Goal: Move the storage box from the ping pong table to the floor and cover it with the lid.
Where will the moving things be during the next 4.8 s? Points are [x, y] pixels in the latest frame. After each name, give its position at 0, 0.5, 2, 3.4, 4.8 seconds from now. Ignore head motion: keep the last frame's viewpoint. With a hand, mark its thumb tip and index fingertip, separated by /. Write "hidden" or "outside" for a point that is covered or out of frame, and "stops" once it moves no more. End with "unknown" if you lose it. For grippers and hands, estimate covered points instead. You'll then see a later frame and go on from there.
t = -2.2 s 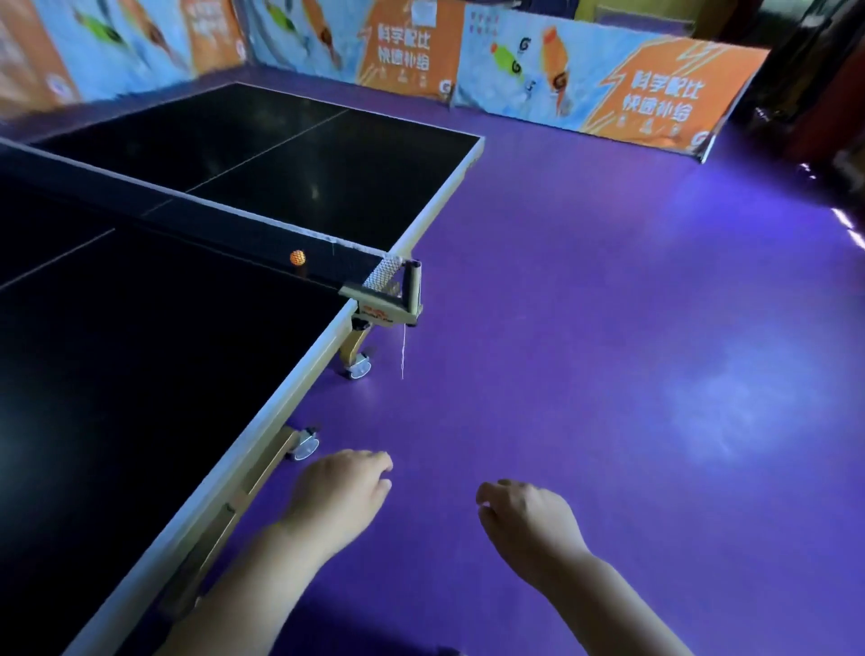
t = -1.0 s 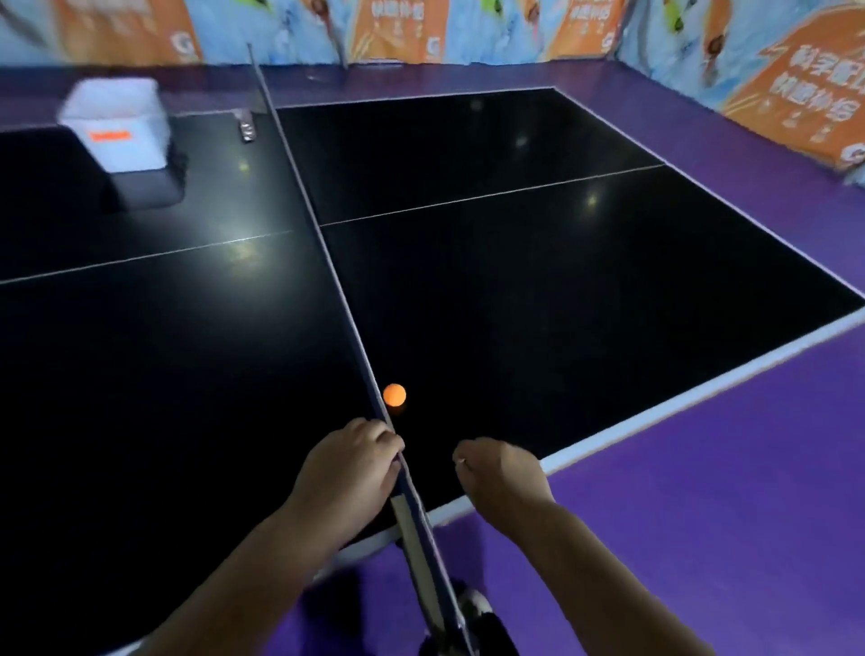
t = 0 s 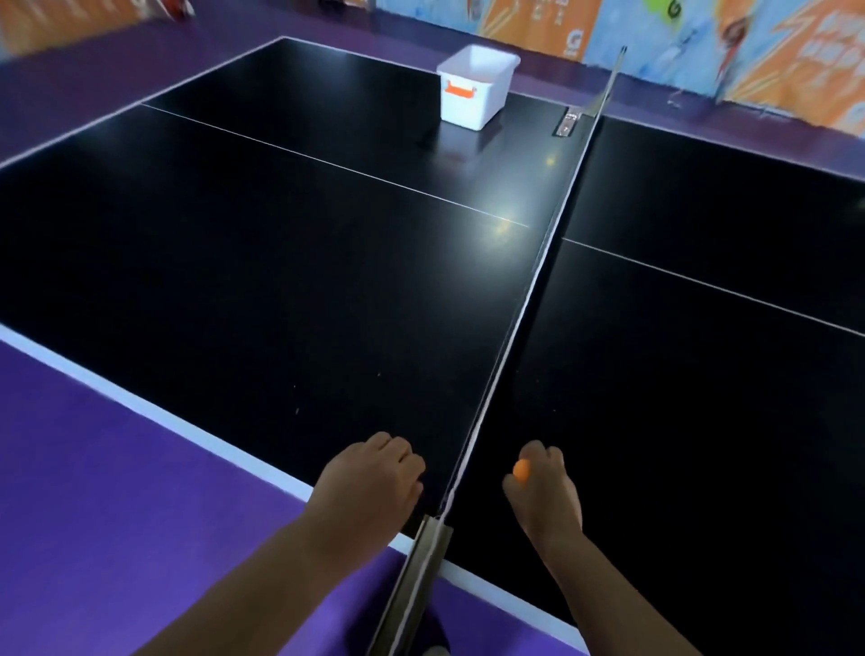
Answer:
orange ping pong ball: [522, 471] [313, 473] outside outside outside
left hand: [418, 481]/[411, 490] [127, 563]/[118, 562] outside outside outside
right hand: [506, 482]/[509, 469] [234, 490]/[245, 484] outside outside outside

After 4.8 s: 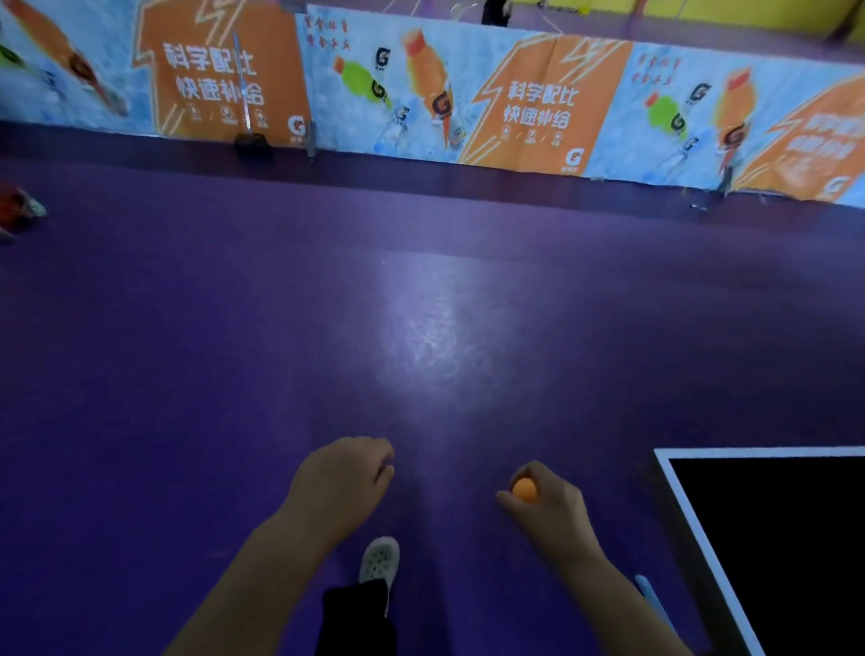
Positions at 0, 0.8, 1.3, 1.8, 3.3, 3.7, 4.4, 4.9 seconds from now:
orange ping pong ball: [524, 490] [623, 276] [741, 234] [854, 242] outside hidden hidden hidden
left hand: [392, 456]/[390, 449] [554, 241]/[556, 244] [674, 204]/[675, 209] [812, 204]/[813, 212] outside outside outside outside
right hand: [501, 496]/[516, 496] [607, 280]/[616, 274] [723, 230]/[735, 234] [844, 242]/[850, 240] outside outside outside outside

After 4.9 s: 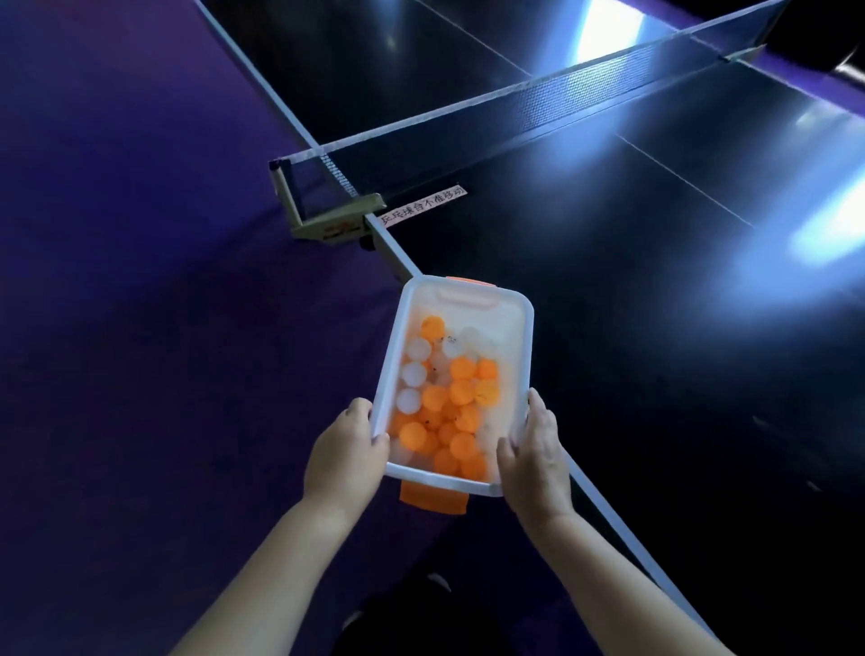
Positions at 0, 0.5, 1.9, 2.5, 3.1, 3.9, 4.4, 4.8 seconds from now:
white plastic storage box with orange latches: [453, 387] [434, 561] [534, 601] [527, 576] [530, 589] [510, 579] [524, 579] [526, 583]
blue lid with orange handle: hidden [638, 581] [638, 581] [638, 581] [637, 580] [561, 556] [518, 557] [519, 562]
left hand: [377, 427]/[376, 418] outside/[341, 653] [489, 642]/[490, 641] [485, 585]/[488, 583] [489, 592]/[494, 591] [477, 592]/[474, 593] [490, 608]/[469, 606] [506, 617]/[506, 612]
right hand: [506, 435]/[532, 389] [501, 641]/[527, 571] [560, 650]/[561, 631] [547, 628]/[551, 599] [628, 635]/[629, 628] [554, 619]/[557, 606] [506, 630]/[506, 614] [512, 633]/[509, 616]

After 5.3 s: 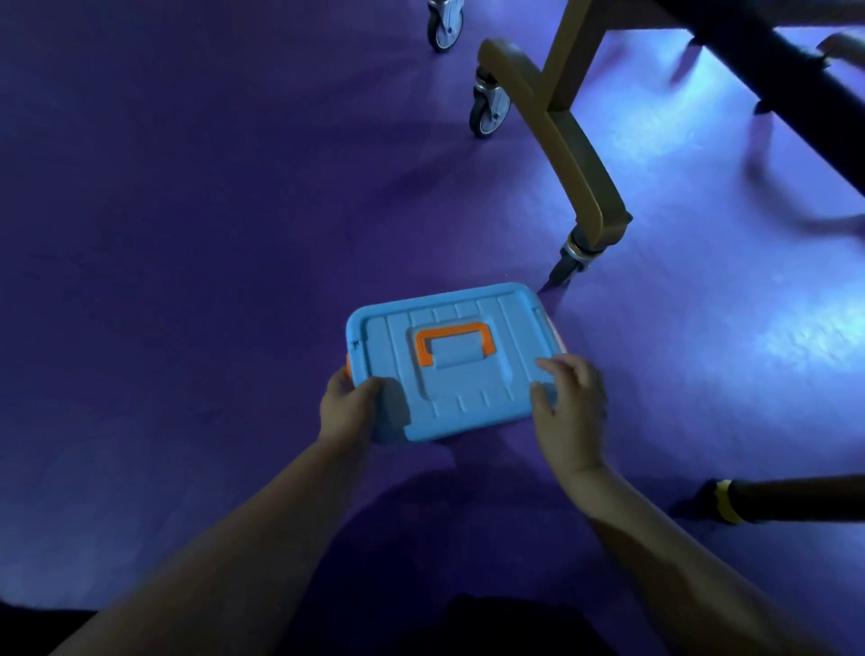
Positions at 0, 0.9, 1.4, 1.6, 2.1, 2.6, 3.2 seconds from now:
white plastic storage box with orange latches: [456, 379] [456, 372] [453, 366] [453, 366] [500, 361] [646, 374] [652, 368]
blue lid with orange handle: [454, 361] [458, 358] [454, 357] [454, 357] [506, 349] [660, 362] [670, 358]
left hand: [380, 382]/[368, 367] [365, 363]/[333, 354] [366, 358]/[363, 360] [366, 359]/[362, 358] [447, 367]/[433, 380] [549, 374]/[537, 362] [532, 357]/[530, 350]
right hand: [542, 384]/[541, 364] [541, 351]/[558, 338] [536, 345]/[531, 351] [545, 344]/[538, 346] [491, 394]/[494, 396] [642, 416]/[640, 423] [671, 405]/[693, 418]

